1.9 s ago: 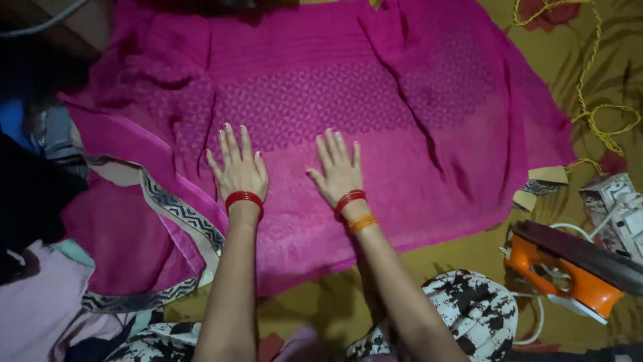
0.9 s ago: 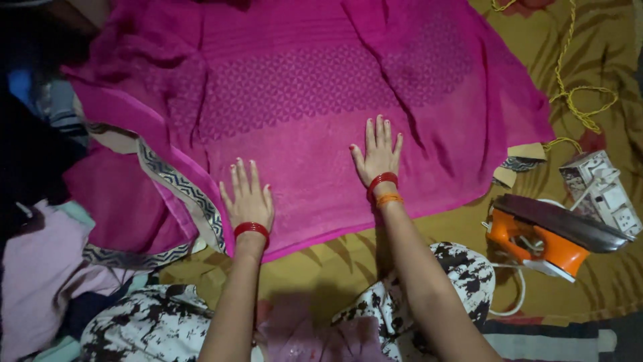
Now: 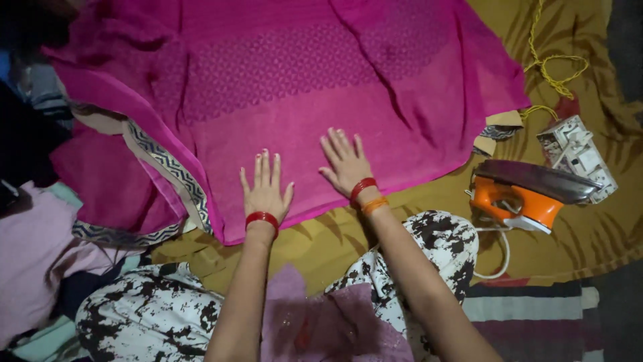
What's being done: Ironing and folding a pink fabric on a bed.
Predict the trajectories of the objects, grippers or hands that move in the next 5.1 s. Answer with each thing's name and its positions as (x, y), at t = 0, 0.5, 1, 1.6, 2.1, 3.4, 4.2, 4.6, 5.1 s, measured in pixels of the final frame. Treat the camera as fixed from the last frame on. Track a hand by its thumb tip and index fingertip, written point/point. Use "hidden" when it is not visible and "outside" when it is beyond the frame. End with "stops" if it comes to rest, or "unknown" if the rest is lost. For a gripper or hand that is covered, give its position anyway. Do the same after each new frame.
orange and white clothes iron: (523, 194) (523, 194) (523, 194) (523, 194) (523, 194) (523, 194) (523, 194) (503, 163) (418, 122)
right hand: (324, 164)/(329, 132) (323, 171)/(328, 138) (368, 148)/(388, 125) (386, 142)/(412, 127) (386, 143)/(411, 129) (372, 144)/(394, 126) (502, 177)/(548, 175) (484, 173)/(499, 180) (425, 139)/(435, 132)

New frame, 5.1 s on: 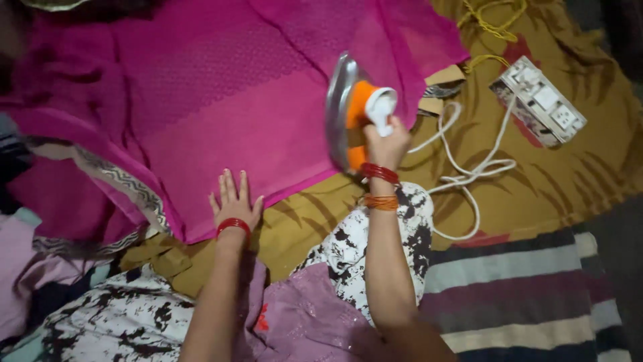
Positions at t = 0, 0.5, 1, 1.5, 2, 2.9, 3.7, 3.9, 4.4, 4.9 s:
orange and white clothes iron: (359, 114) (289, 148) (269, 119) (259, 131) (238, 108) (219, 123) (211, 165) (193, 143) (205, 192) (186, 164)
left hand: (262, 197)/(241, 170) (235, 189)/(216, 166) (233, 188)/(215, 165) (236, 191)/(217, 168) (237, 193)/(219, 169) (239, 192)/(213, 171) (202, 194)/(170, 179) (202, 192)/(169, 179) (193, 197)/(164, 181) (194, 202)/(163, 181)
right hand: (369, 128)/(377, 120) (287, 140)/(296, 128) (264, 102)/(281, 97) (254, 116)/(270, 108) (229, 90)/(247, 85) (208, 107)/(226, 100) (200, 156)/(219, 142) (181, 131)/(199, 120) (193, 187)/(209, 168) (171, 155)/(193, 141)

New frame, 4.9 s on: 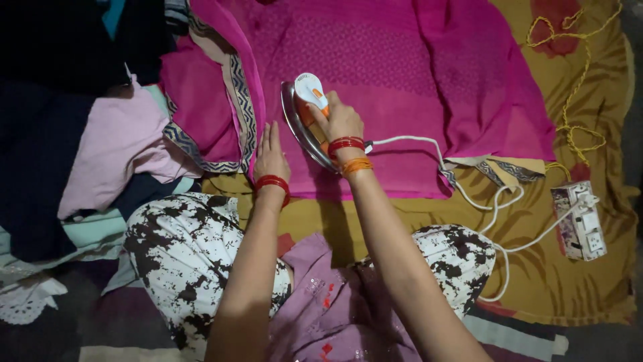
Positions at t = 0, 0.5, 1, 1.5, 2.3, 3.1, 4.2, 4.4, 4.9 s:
orange and white clothes iron: (309, 121) (309, 158) (311, 148) (310, 139) (344, 126) (372, 109) (419, 117) (409, 136) (409, 104)
left hand: (283, 154)/(271, 122) (280, 153)/(265, 119) (274, 154)/(262, 118) (277, 151)/(267, 121) (307, 168)/(304, 139) (333, 157)/(327, 129) stops
right hand: (309, 107)/(328, 105) (309, 147)/(327, 143) (317, 133)/(314, 135) (314, 119)/(313, 126) (354, 105)/(361, 109) (381, 91)/(390, 95) (430, 98)/(438, 106) (416, 124)/(425, 126) (416, 88)/(427, 94)

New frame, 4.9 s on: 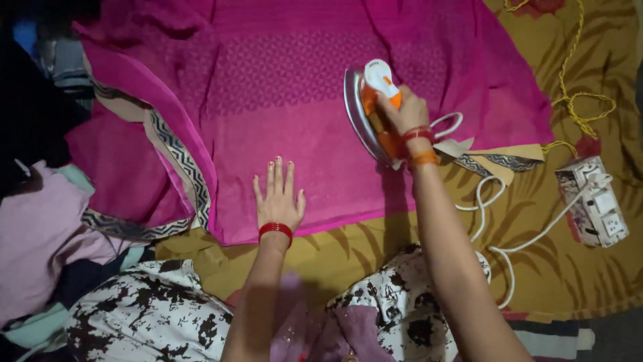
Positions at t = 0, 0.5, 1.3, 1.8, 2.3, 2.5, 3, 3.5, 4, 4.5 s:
orange and white clothes iron: (374, 113) (348, 136) (328, 112) (321, 120) (304, 88) (300, 112) (296, 62) (330, 107) (351, 67) (352, 93)
left hand: (300, 191)/(289, 162) (302, 190)/(290, 161) (300, 190)/(289, 160) (281, 148)/(268, 118) (278, 153)/(262, 124) (280, 153)/(264, 123) (282, 153)/(266, 122) (278, 152)/(262, 123) (281, 149)/(264, 118) (281, 147)/(265, 117)
right hand: (377, 95)/(394, 96) (349, 128)/(362, 117) (325, 102)/(344, 95) (318, 107)/(336, 98) (301, 70)/(318, 62) (299, 96)/(316, 86) (292, 45)/(312, 43) (331, 85)/(348, 88) (355, 41)/(373, 44) (354, 73)/(371, 78)

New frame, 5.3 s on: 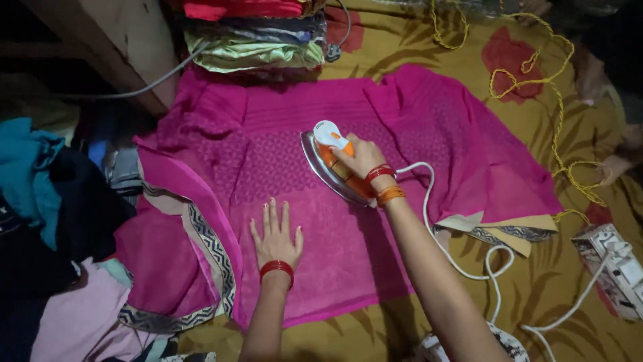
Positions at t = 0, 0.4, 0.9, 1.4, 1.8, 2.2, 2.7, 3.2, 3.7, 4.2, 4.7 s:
orange and white clothes iron: (336, 164) (326, 112) (297, 154) (293, 126) (307, 175) (334, 131) (349, 171) (390, 124) (348, 181) (305, 142) (292, 186)
left hand: (298, 229)/(283, 203) (301, 228)/(285, 201) (297, 230)/(282, 203) (301, 235)/(285, 208) (286, 226)/(270, 200) (306, 231)/(291, 204) (292, 224)/(276, 199) (302, 227)/(286, 200) (299, 226)/(284, 200) (297, 228)/(281, 201) (301, 227)/(274, 203)
right hand: (333, 150)/(346, 142) (322, 94)/(338, 93) (293, 137)/(309, 132) (284, 106)/(303, 104) (303, 158)/(321, 155) (331, 112)/(349, 112) (348, 151)/(366, 151) (390, 101)/(406, 105) (348, 170)/(363, 163) (302, 130)/(321, 125) (290, 175)/(304, 161)

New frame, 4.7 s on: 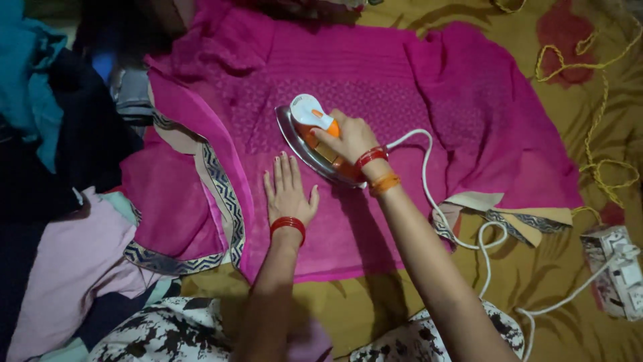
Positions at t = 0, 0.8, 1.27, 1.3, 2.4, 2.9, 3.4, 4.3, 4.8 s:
orange and white clothes iron: (314, 141) (316, 138) (313, 172) (313, 170) (340, 173) (368, 180) (412, 199) (448, 206) (449, 175)
left hand: (315, 186)/(290, 156) (308, 202)/(288, 170) (299, 216)/(278, 185) (299, 215)/(278, 184) (303, 211)/(286, 182) (329, 210)/(319, 178) (330, 212)/(321, 180) (333, 213)/(324, 182) (335, 214)/(327, 182)
right hand: (316, 129)/(330, 116) (315, 130)/(330, 119) (311, 161)/(329, 152) (310, 158)/(328, 150) (341, 159)/(354, 154) (372, 163)/(384, 164) (421, 180)/(435, 179) (458, 193)/(473, 191) (457, 163)/(475, 159)

